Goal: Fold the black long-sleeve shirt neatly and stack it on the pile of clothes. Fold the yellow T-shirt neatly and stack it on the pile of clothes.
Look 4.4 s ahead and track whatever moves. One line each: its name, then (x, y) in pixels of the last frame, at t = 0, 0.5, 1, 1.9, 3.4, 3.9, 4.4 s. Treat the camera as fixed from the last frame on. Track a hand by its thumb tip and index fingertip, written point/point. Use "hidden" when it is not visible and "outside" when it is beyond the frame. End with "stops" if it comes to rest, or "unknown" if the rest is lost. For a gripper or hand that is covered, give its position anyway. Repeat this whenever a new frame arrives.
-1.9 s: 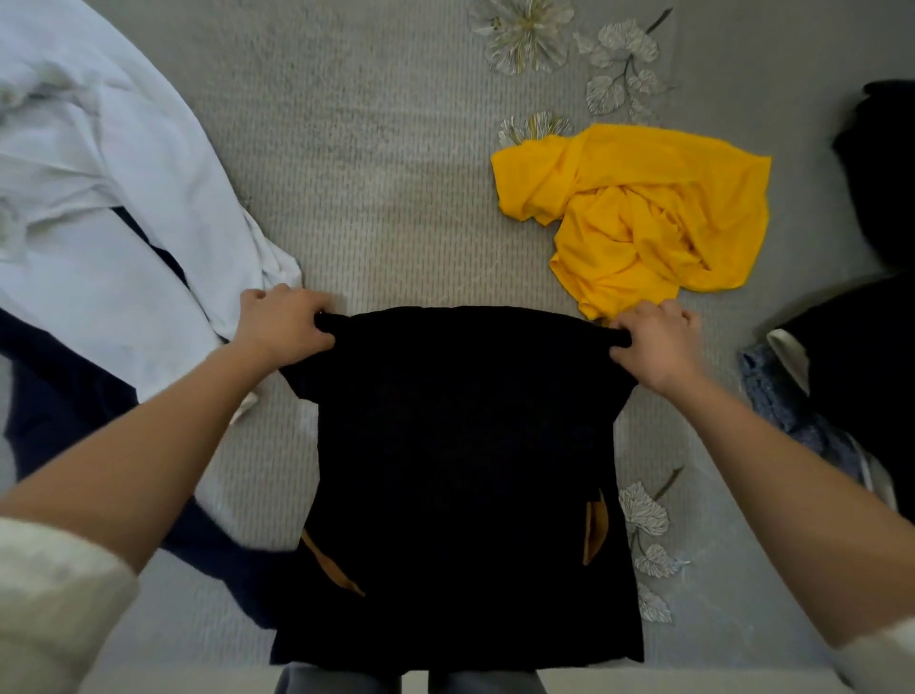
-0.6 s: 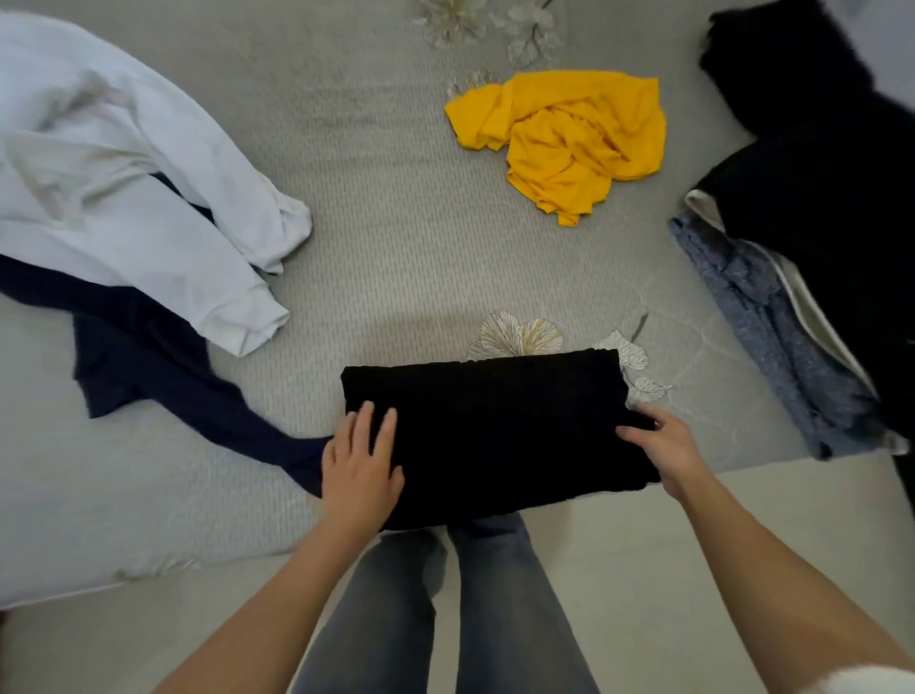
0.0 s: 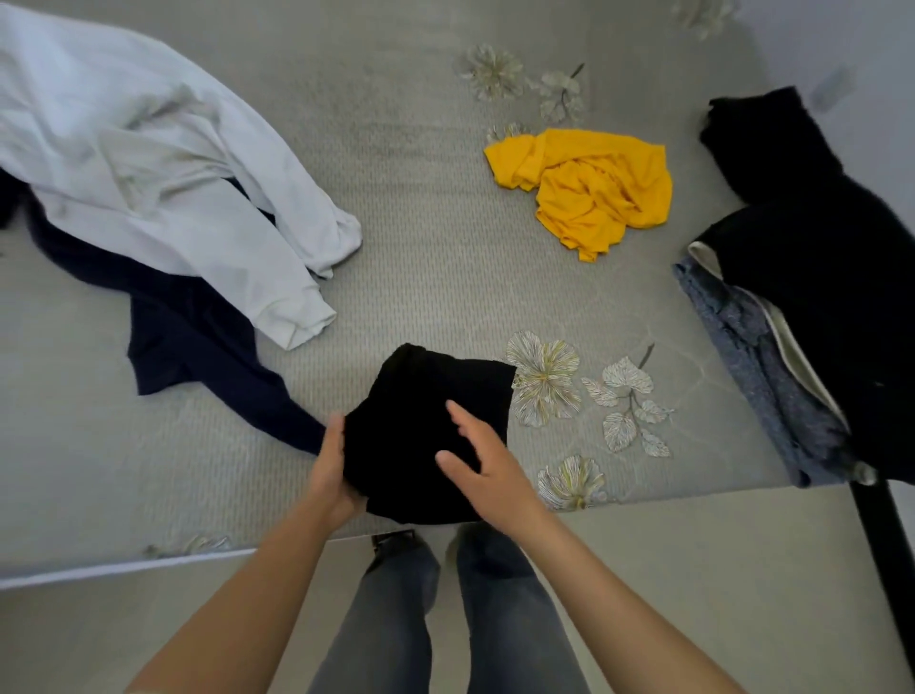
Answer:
black long-sleeve shirt: (426, 432) (434, 431) (433, 440) (532, 337) (786, 141) stops
left hand: (356, 412)/(391, 417) (392, 530)/(420, 482) (357, 517)/(397, 459) (542, 272)/(555, 270) (653, 143)/(631, 119) (563, 184)/(541, 174) (516, 189)/(500, 186)
right hand: (431, 456)/(441, 398) (500, 548)/(474, 468) (486, 546)/(467, 467) (692, 331)/(684, 310) (812, 115)/(799, 112) (699, 194)/(687, 181) (619, 160)/(627, 133)

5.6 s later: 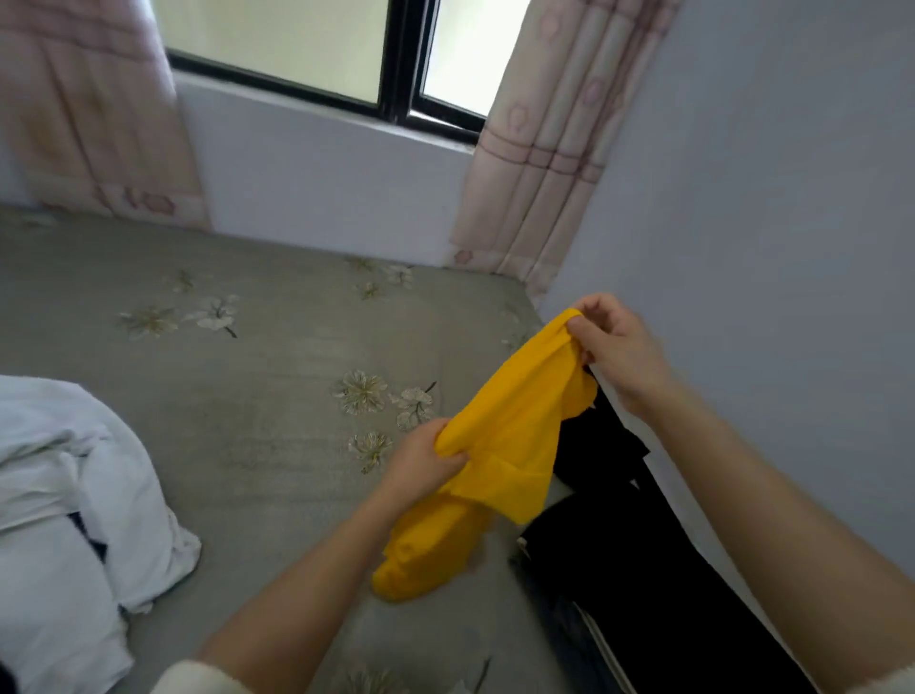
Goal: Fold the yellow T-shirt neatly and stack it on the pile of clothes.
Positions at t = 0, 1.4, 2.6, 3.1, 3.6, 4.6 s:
yellow T-shirt: (486, 451) (424, 552) outside outside outside outside
left hand: (468, 451)/(467, 429) (277, 255)/(294, 332) outside (305, 606)/(289, 581) (207, 587)/(213, 574) (290, 663)/(278, 673)
right hand: (568, 317)/(569, 321) (671, 288)/(672, 312) (446, 684)/(444, 671) (446, 603)/(459, 583) (450, 599)/(454, 597) (452, 669)/(458, 668)

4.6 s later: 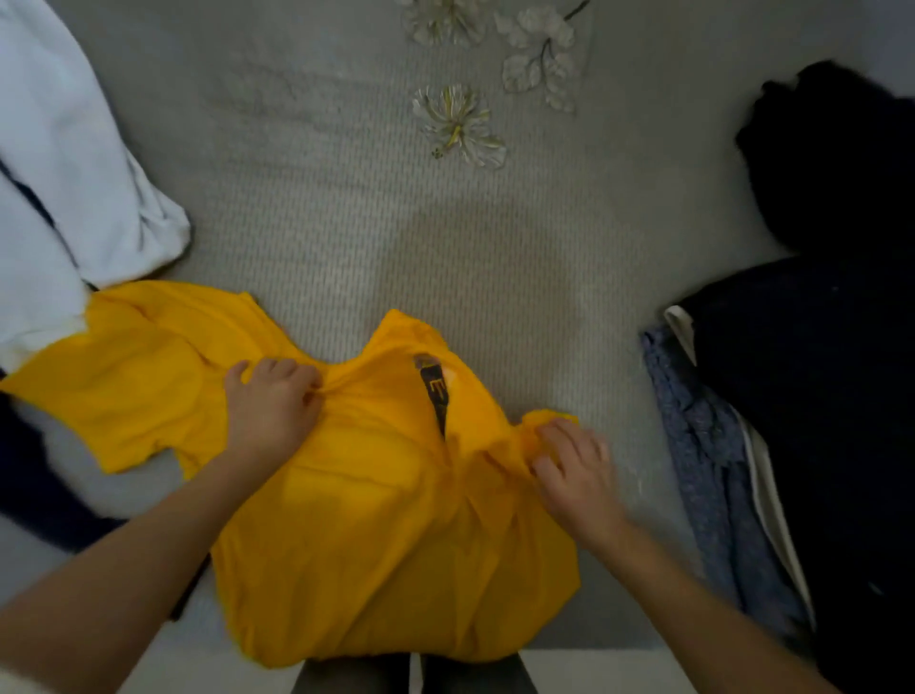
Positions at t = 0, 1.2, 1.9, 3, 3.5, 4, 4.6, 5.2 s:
yellow T-shirt: (393, 494) (381, 496) (386, 459) (402, 311) (399, 345) (393, 339) (394, 355) (410, 368)
left hand: (314, 399)/(305, 401) (271, 392)/(256, 334) (256, 276)/(248, 265) (252, 495)/(218, 494) (195, 573)/(192, 583) (179, 531)/(195, 515) (200, 559)/(166, 551) (365, 317)/(356, 302)
right hand: (532, 457)/(541, 459) (519, 359)/(511, 364) (540, 332)/(541, 329) (520, 506)/(555, 489) (551, 563)/(546, 570) (571, 536)/(569, 518) (574, 543)/(594, 533) (595, 295)/(614, 305)

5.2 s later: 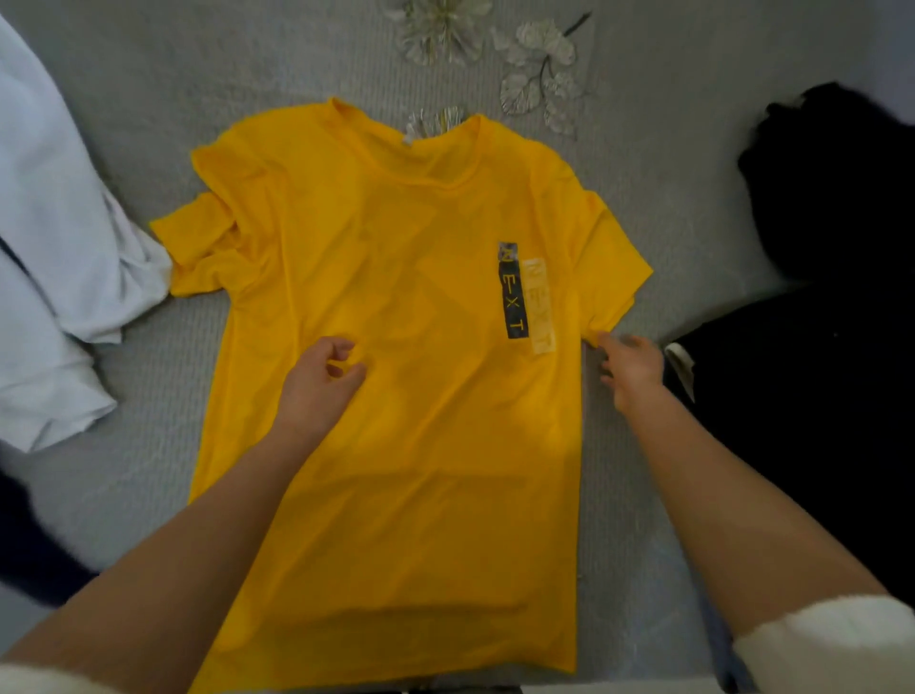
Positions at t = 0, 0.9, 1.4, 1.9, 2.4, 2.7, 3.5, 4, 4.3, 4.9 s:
yellow T-shirt: (407, 401) (399, 373) (389, 365) (387, 369) (397, 353) (395, 349) (389, 437) (390, 437) (384, 506) (395, 529)
left hand: (361, 361)/(352, 343) (305, 311)/(308, 301) (209, 243)/(206, 246) (313, 299)/(316, 266) (280, 162)/(243, 147) (275, 113)/(277, 113) (220, 307)/(212, 288) (231, 269)/(212, 266) (171, 426)/(176, 403) (277, 606)/(275, 560)
right hand: (595, 330)/(613, 336) (483, 339)/(483, 317) (464, 315)/(472, 307) (458, 321)/(471, 312) (516, 158)/(541, 148) (540, 141)/(542, 137) (547, 293)/(552, 292) (553, 278)/(561, 288) (571, 453)/(593, 438) (537, 526)/(582, 499)

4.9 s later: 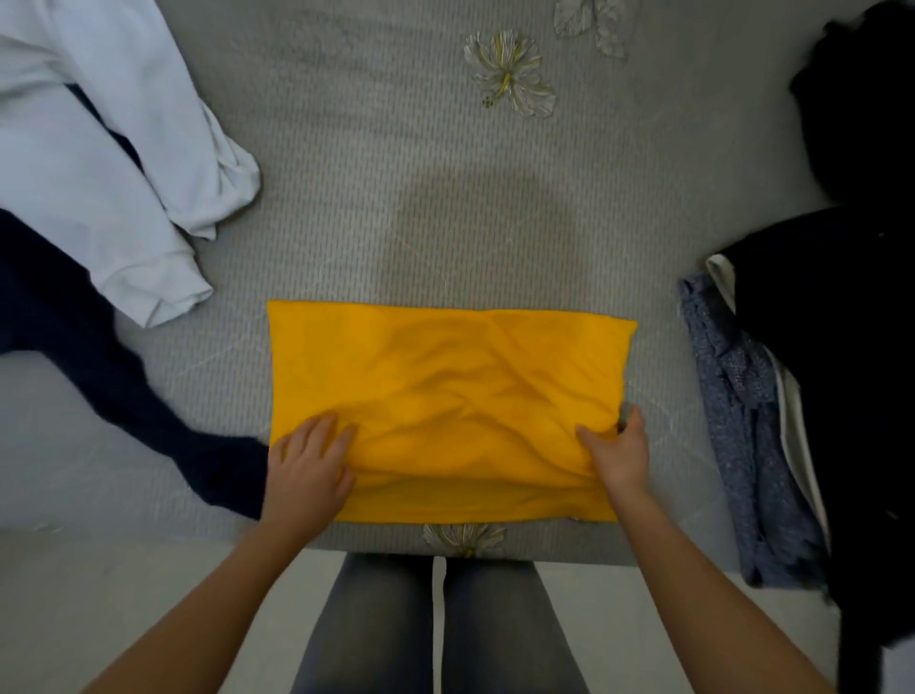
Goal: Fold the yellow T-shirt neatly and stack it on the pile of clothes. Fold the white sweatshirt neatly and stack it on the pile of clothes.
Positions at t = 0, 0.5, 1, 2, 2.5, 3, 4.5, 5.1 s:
yellow T-shirt: (448, 415) (384, 402) (383, 395) (382, 396) (419, 374) (654, 247) (868, 119) (868, 119)
left hand: (348, 466)/(343, 433) (338, 420)/(352, 414) (317, 434)/(275, 403) (320, 515)/(321, 445) (323, 429)/(324, 398) (669, 199)/(672, 160) (658, 131)/(622, 75) unknown
right hand: (577, 421)/(619, 403) (363, 448)/(353, 357) (408, 465)/(442, 400) (421, 517)/(404, 441) (451, 438)/(455, 411) outside/(865, 257) outside unknown

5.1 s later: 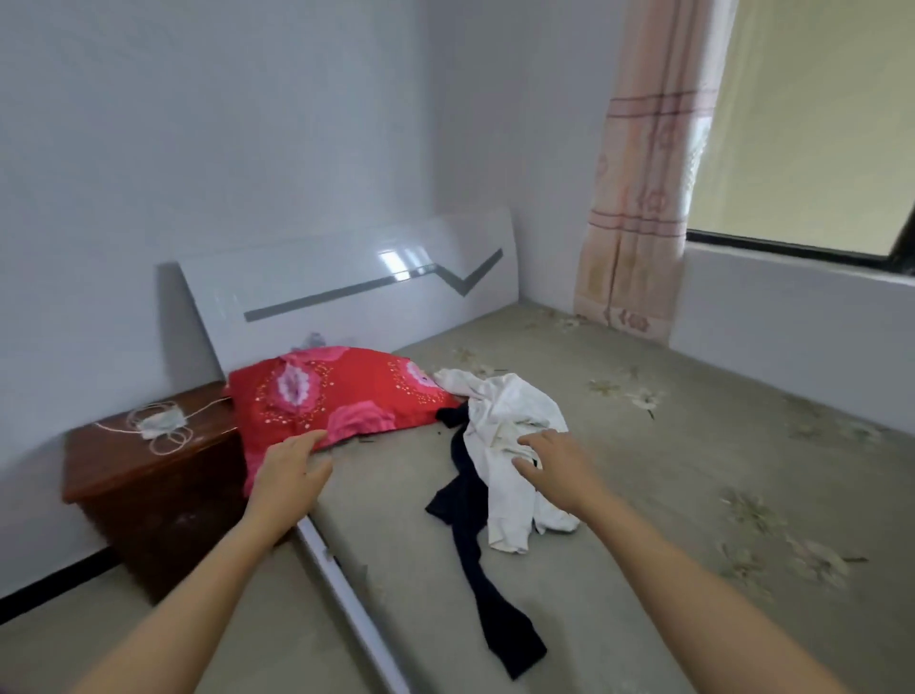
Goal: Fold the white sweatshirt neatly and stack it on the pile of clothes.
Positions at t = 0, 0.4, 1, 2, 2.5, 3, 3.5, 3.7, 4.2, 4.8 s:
white sweatshirt: (512, 436) (512, 436) (512, 436) (512, 436) (506, 416) (519, 432) (494, 419) (492, 402) (511, 367) (514, 517)
left hand: (326, 463)/(322, 434) (142, 466)/(139, 434) (301, 371)/(300, 360) (408, 386)/(414, 385) (405, 406)/(410, 398) (405, 427)/(413, 415) (417, 407)/(422, 401) (427, 394)/(433, 388) (448, 354)/(459, 338) (477, 449)/(493, 434)
right hand: (513, 455)/(518, 436) (359, 435)/(366, 418) (415, 386)/(419, 374) (446, 408)/(463, 404) (464, 395)/(476, 390) (482, 405)/(488, 399) (488, 381)/(487, 382) (501, 350)/(497, 346) (517, 284)/(509, 280) (608, 552)/(611, 559)

